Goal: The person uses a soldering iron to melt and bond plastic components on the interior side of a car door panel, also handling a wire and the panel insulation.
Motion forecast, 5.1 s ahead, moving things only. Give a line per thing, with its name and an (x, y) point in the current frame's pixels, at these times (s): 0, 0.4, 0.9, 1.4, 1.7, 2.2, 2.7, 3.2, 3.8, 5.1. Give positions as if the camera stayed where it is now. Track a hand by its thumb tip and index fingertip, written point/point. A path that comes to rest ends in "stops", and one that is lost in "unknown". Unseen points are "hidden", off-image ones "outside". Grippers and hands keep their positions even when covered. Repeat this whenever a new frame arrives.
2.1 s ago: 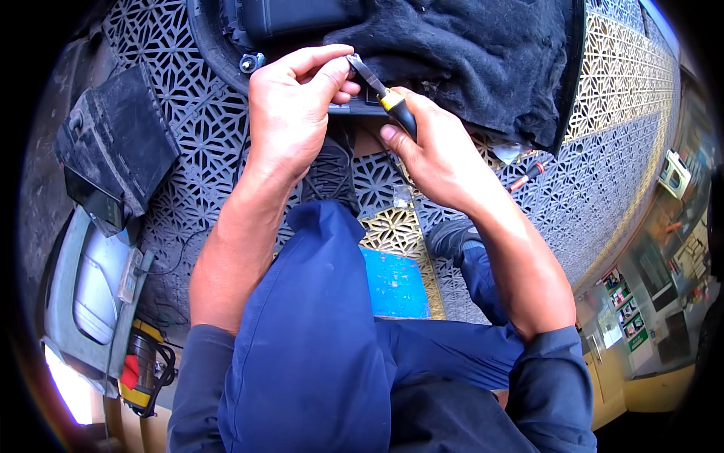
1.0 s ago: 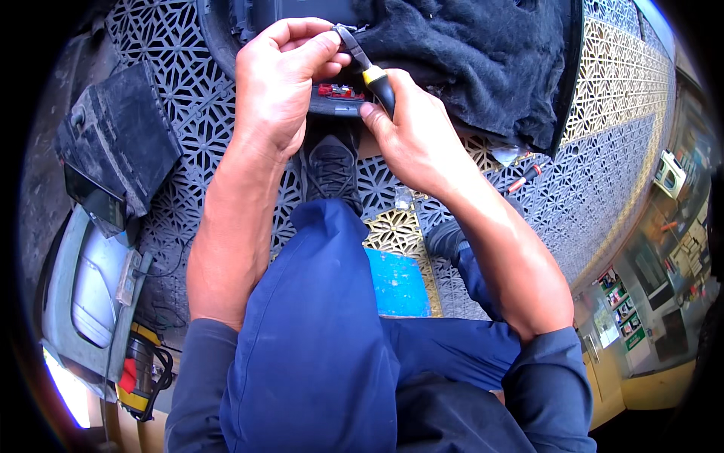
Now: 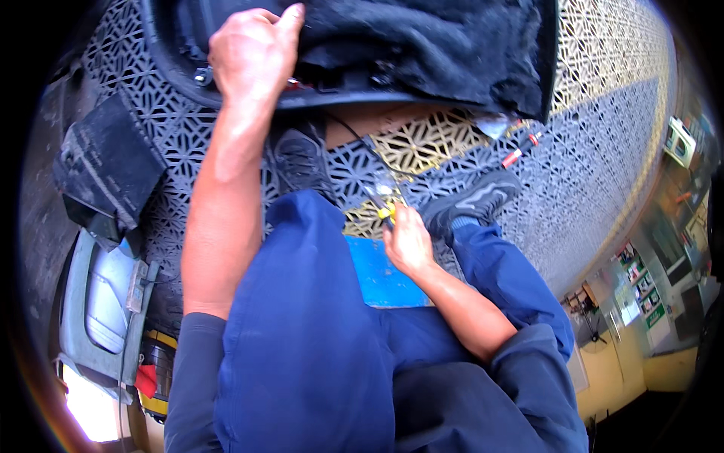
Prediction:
black and orange soldering iron: (531, 140) (531, 140) (531, 140) (531, 140) (531, 140) (530, 143) (534, 144) (454, 158) (406, 141) (400, 135)
left hand: (299, 12)/(274, 22) (286, 21)/(270, 25) (316, 140)/(310, 135) (365, 105)/(361, 101) (370, 72)/(372, 66) (369, 63)/(363, 58) (374, 61)/(366, 57) (374, 60)/(363, 55) (380, 60)/(366, 66) (381, 61)/(368, 68)
right hand: (386, 229)/(398, 204) (389, 217)/(401, 201) (403, 206)/(410, 200) (391, 144)/(388, 147) (504, 173)/(501, 178) (506, 151)/(508, 168) (517, 148)/(516, 158) (438, 190)/(444, 168) (397, 163)/(395, 160) (388, 155)/(384, 156)

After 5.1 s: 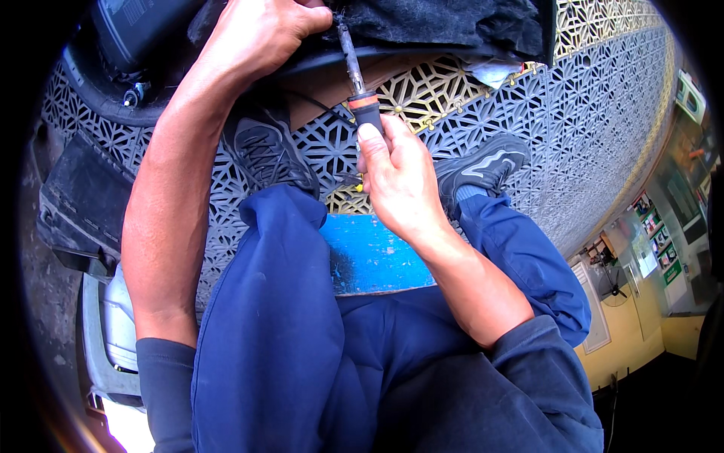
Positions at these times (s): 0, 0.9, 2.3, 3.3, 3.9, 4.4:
right hand: (360, 127)/(359, 127) (349, 131)/(356, 139) (345, 132)/(356, 138) (343, 130)/(351, 141) (345, 133)/(353, 145) (343, 131)/(351, 138)

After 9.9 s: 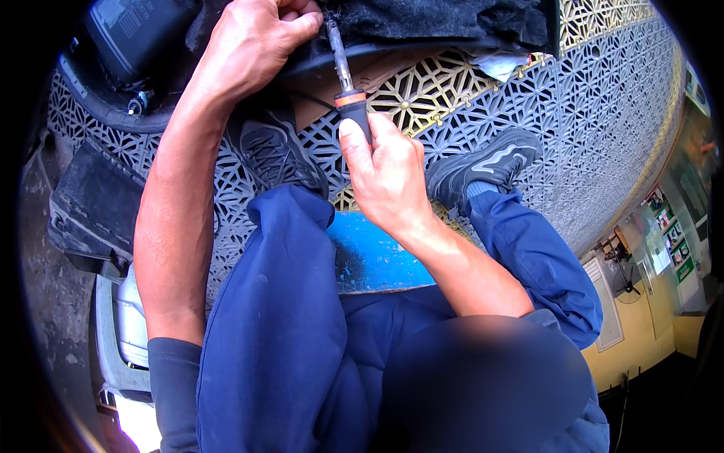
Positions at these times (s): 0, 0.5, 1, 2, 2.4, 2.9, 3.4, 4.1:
left hand: (316, 19)/(307, 20) (314, 21)/(309, 18) (316, 19)/(311, 14) (318, 18)/(310, 24) (319, 18)/(312, 23) (304, 16)/(304, 25) (278, 9)/(301, 12) (286, 24)/(306, 16)

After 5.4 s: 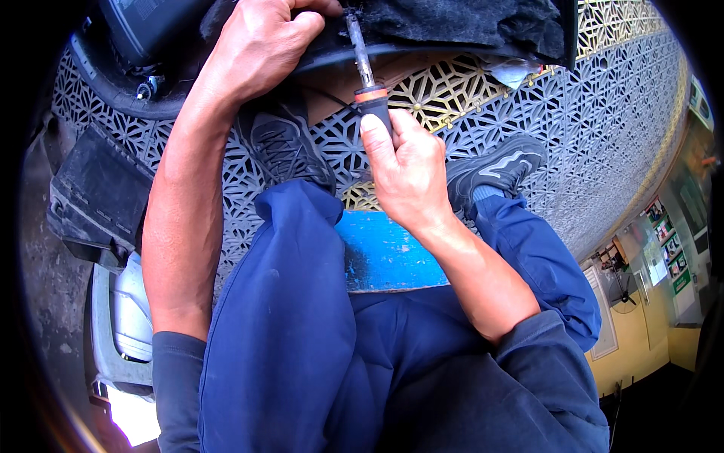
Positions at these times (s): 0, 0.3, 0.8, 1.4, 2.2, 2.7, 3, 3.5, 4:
black and orange soldering iron: (371, 95) (372, 94) (372, 94) (373, 100) (381, 104) (381, 103) (379, 106) (378, 108) (370, 97)
left hand: (307, 20)/(327, 16) (305, 22)/(326, 19) (307, 22)/(327, 19) (306, 24)/(330, 19) (297, 71)/(326, 82) (289, 61)/(311, 65) (291, 63)/(314, 72) stops
right hand: (364, 120)/(371, 136) (365, 119)/(372, 135) (365, 120)/(373, 133) (368, 124)/(374, 139) (375, 127)/(379, 143) (374, 125)/(377, 146) (373, 127)/(378, 150) (372, 130)/(376, 155) (362, 118)/(368, 142)

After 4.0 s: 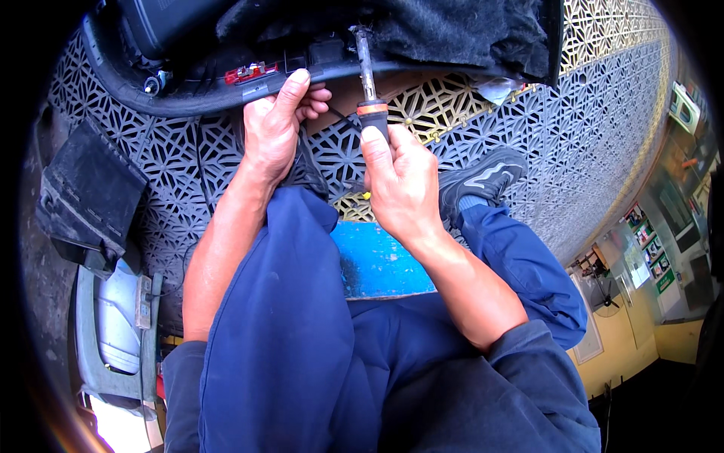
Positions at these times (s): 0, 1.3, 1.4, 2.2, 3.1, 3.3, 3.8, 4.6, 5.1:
right hand: (366, 129)/(368, 152) (364, 130)/(367, 152) (365, 130)/(368, 152) (365, 127)/(366, 152) (367, 130)/(375, 139) (368, 133)/(377, 137) (372, 135)/(387, 129) (370, 132)/(374, 142) (370, 143)/(374, 155)

